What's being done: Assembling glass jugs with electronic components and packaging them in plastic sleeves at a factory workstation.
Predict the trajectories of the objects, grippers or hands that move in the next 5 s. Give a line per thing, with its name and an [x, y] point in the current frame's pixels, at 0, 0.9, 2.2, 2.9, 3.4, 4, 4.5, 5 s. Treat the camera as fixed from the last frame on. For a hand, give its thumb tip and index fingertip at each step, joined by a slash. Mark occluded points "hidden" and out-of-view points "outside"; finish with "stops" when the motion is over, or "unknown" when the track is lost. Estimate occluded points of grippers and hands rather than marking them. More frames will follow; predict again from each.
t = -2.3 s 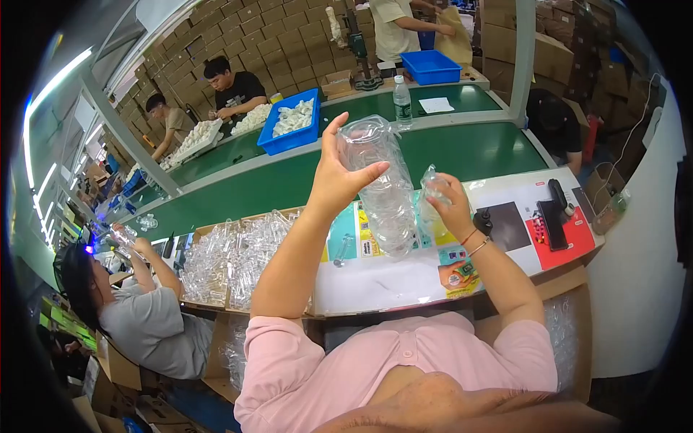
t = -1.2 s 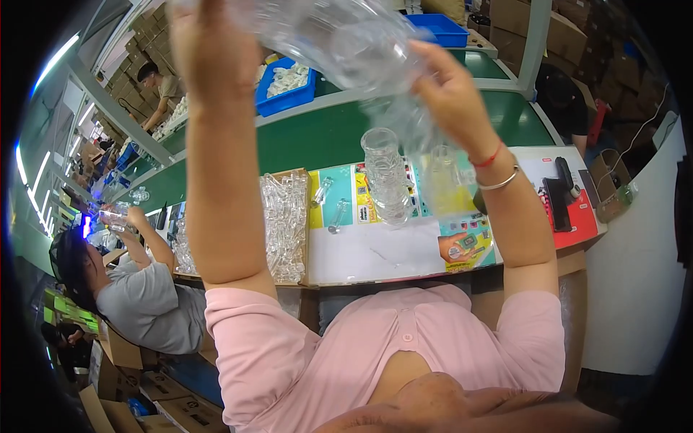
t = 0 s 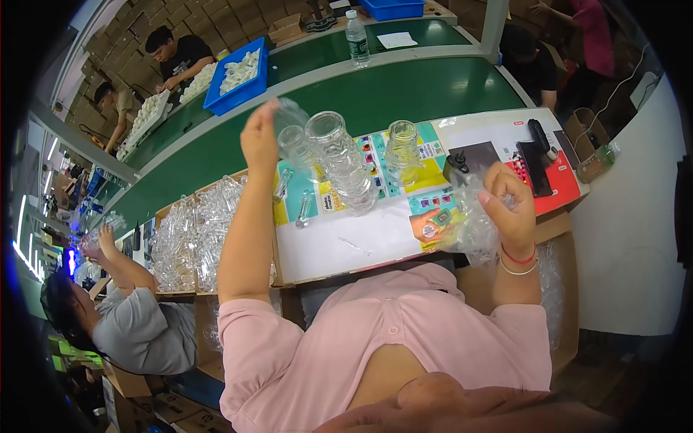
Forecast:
clear glass jug: hidden [309, 118] [423, 192] [423, 192] [423, 192] [422, 189] [397, 196] [392, 191]
clear plastic sleeve: [472, 222] [388, 113] [401, 268] [248, 332] hidden hidden hidden hidden
clear plastic sleeve: hidden hidden [354, 282] [248, 332] hidden hidden hidden hidden
clear plastic sleeve: [292, 124] [320, 256] [340, 287] [248, 332] hidden hidden hidden hidden
left hand: [269, 108]/[275, 104] [352, 194]/[313, 150] [346, 315]/[335, 223] [236, 344]/[233, 342] [219, 325]/[215, 317] [354, 172]/[339, 137] [333, 180]/[348, 149] [335, 195]/[329, 156]
right hand: [482, 196]/[496, 200] [322, 66]/[366, 43] [442, 268]/[436, 260] [451, 234]/[448, 222] [443, 202]/[457, 168] [415, 199]/[437, 159] [398, 207]/[401, 163] [383, 200]/[403, 155]

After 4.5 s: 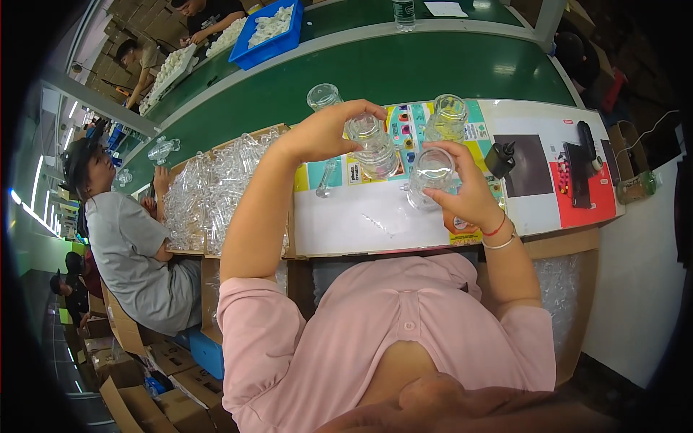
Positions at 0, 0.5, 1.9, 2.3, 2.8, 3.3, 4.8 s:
clear glass jug: [432, 179] [428, 173] [414, 182] [419, 184] [419, 184] [416, 183] [409, 300]
small clear tube piece: [327, 178] [327, 178] [327, 178] [327, 178] [336, 192] [463, 241] hidden
left hand: [362, 150]/[382, 116] [362, 168]/[359, 123] [423, 210]/[411, 166] [322, 203]/[307, 191] [328, 214]/[321, 201] [415, 220]/[388, 173] [393, 319]/[412, 263]
right hand: [432, 191]/[442, 141] [416, 181]/[446, 133] [422, 197]/[425, 151] [462, 208]/[469, 180] [429, 256]/[425, 237] [478, 231]/[477, 210] [456, 282]/[411, 237]

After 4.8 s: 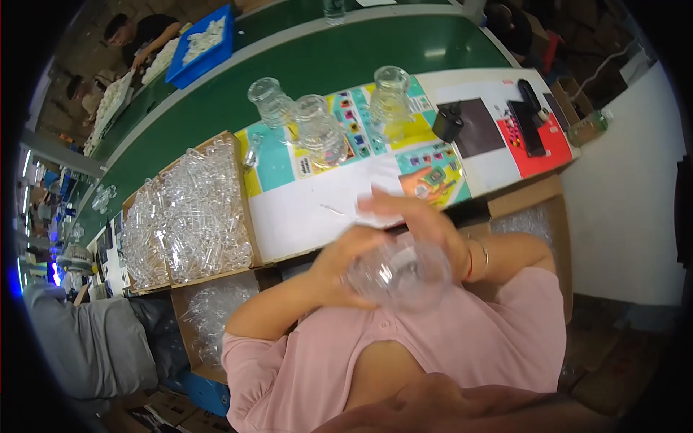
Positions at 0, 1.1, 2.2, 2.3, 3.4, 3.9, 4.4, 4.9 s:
clear glass jug: [398, 273] [244, 252] [195, 244] [198, 242] [319, 245] [349, 268] [315, 260] [195, 79]
small clear tube piece: [253, 150] [253, 150] [284, 190] [289, 190] hidden hidden hidden hidden
left hand: [383, 301]/[389, 238] [299, 280]/[262, 226] [213, 269]/[200, 230] [217, 267]/[203, 227] [337, 297]/[318, 223] [357, 300]/[338, 243] [316, 263]/[300, 249] [219, 100]/[186, 90]
right hand: [445, 237]/[386, 205] [287, 235]/[267, 210] [302, 185]/[295, 174] [305, 188]/[297, 175] [371, 222]/[335, 197] [361, 259]/[336, 227] [354, 209]/[333, 197] [397, 202]/[393, 184]

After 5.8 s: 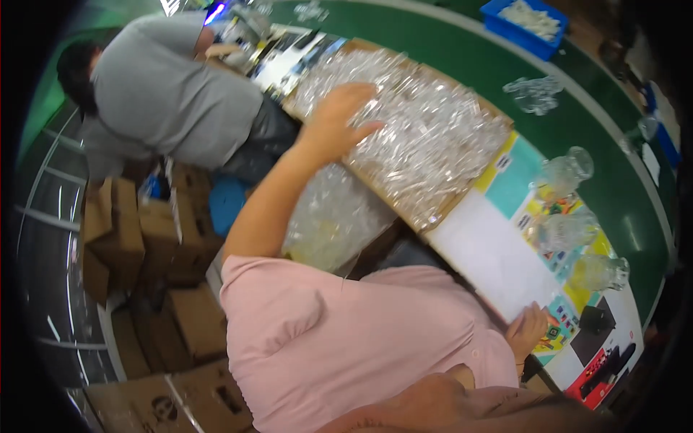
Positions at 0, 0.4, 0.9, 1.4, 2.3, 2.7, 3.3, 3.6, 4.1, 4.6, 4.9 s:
small clear tube piece: hidden hidden hidden hidden hidden hidden hidden [310, 90] [447, 191] [496, 260] [503, 269]
black glue bottle: [594, 319] [594, 319] [594, 319] [594, 319] [594, 319] [594, 321] [572, 360] [559, 343] [534, 320] [544, 353] [569, 357]
left hand: [381, 131]/[378, 95] [341, 268]/[324, 233] [377, 254]/[382, 237] [380, 257]/[387, 247] [356, 177]/[354, 169] [363, 153]/[360, 149] [333, 97]/[318, 89] [324, 97]/[316, 90] [436, 192]/[443, 164] [488, 266]/[499, 250] [489, 275]/[497, 260]
right hand: [524, 317]/[530, 308] [529, 318]/[535, 307] [517, 319]/[534, 306] [506, 303]/[523, 291] [577, 325]/[596, 343] [586, 314]/[592, 316] [565, 349]/[577, 344] [548, 335]/[561, 325] [516, 320]/[541, 303] [528, 354]/[553, 350] [565, 372]/[584, 351]

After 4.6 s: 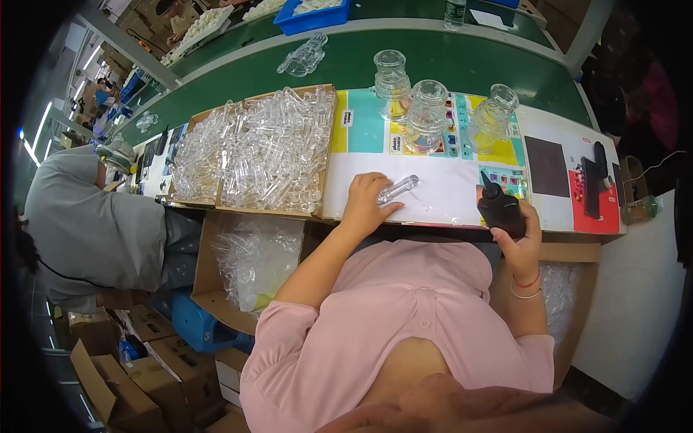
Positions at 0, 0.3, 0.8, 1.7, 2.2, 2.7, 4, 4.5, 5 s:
small clear tube piece: [397, 189] [404, 188] [418, 188] [415, 193] [410, 193] [404, 197] [402, 198] [369, 152] [374, 132]
black glue bottle: [501, 211] [521, 187] [498, 180] [468, 198] [470, 198] [456, 227] [455, 236] [497, 161] [507, 168]
left hand: [397, 200]/[392, 180] [397, 203]/[392, 186] [404, 212]/[398, 187] [401, 223]/[385, 199] [397, 224]/[384, 203] [394, 218]/[389, 197] [396, 223]/[374, 202] [382, 156]/[364, 150] [354, 154]/[339, 136]
right hand: [494, 227]/[511, 202] [536, 202]/[536, 174] [529, 181]/[508, 154] [486, 221]/[487, 179] [478, 219]/[485, 183] [450, 274]/[475, 225] [449, 277]/[471, 240] [522, 157]/[506, 152] [527, 166]/[511, 161]

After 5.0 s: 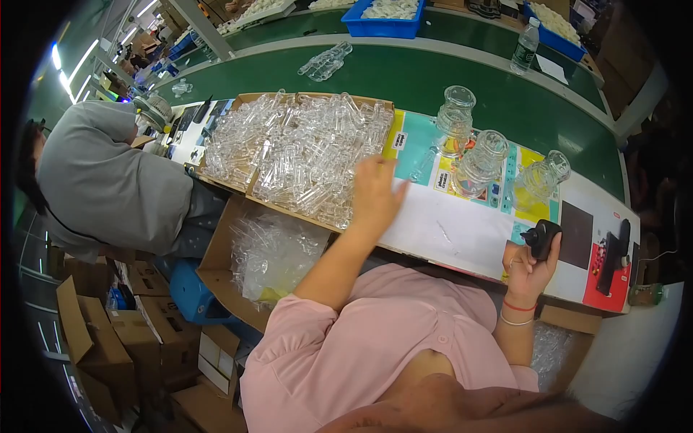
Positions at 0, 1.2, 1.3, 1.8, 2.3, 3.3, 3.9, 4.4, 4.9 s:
small clear tube piece: hidden [424, 223] [450, 224] [444, 234] [472, 245] [471, 242] [460, 241] [460, 266] [461, 253]
black glue bottle: [542, 238] [537, 249] [538, 250] [537, 248] [539, 284] [526, 286] [507, 310] [515, 309] [493, 326]
left hand: [400, 182]/[389, 160] [430, 224]/[433, 209] [447, 230]/[453, 212] [432, 243]/[436, 227] [447, 265]/[454, 237] [445, 263]/[451, 242] [440, 259]/[454, 239] [445, 276]/[447, 244] [442, 268]/[440, 243]
right hand: [560, 236]/[547, 229] [556, 243]/[544, 240] [556, 245]/[544, 242] [558, 243]/[543, 238] [559, 295]/[553, 262] [534, 294]/[541, 263] [484, 318]/[521, 296] [494, 326]/[530, 301] [482, 333]/[507, 322]

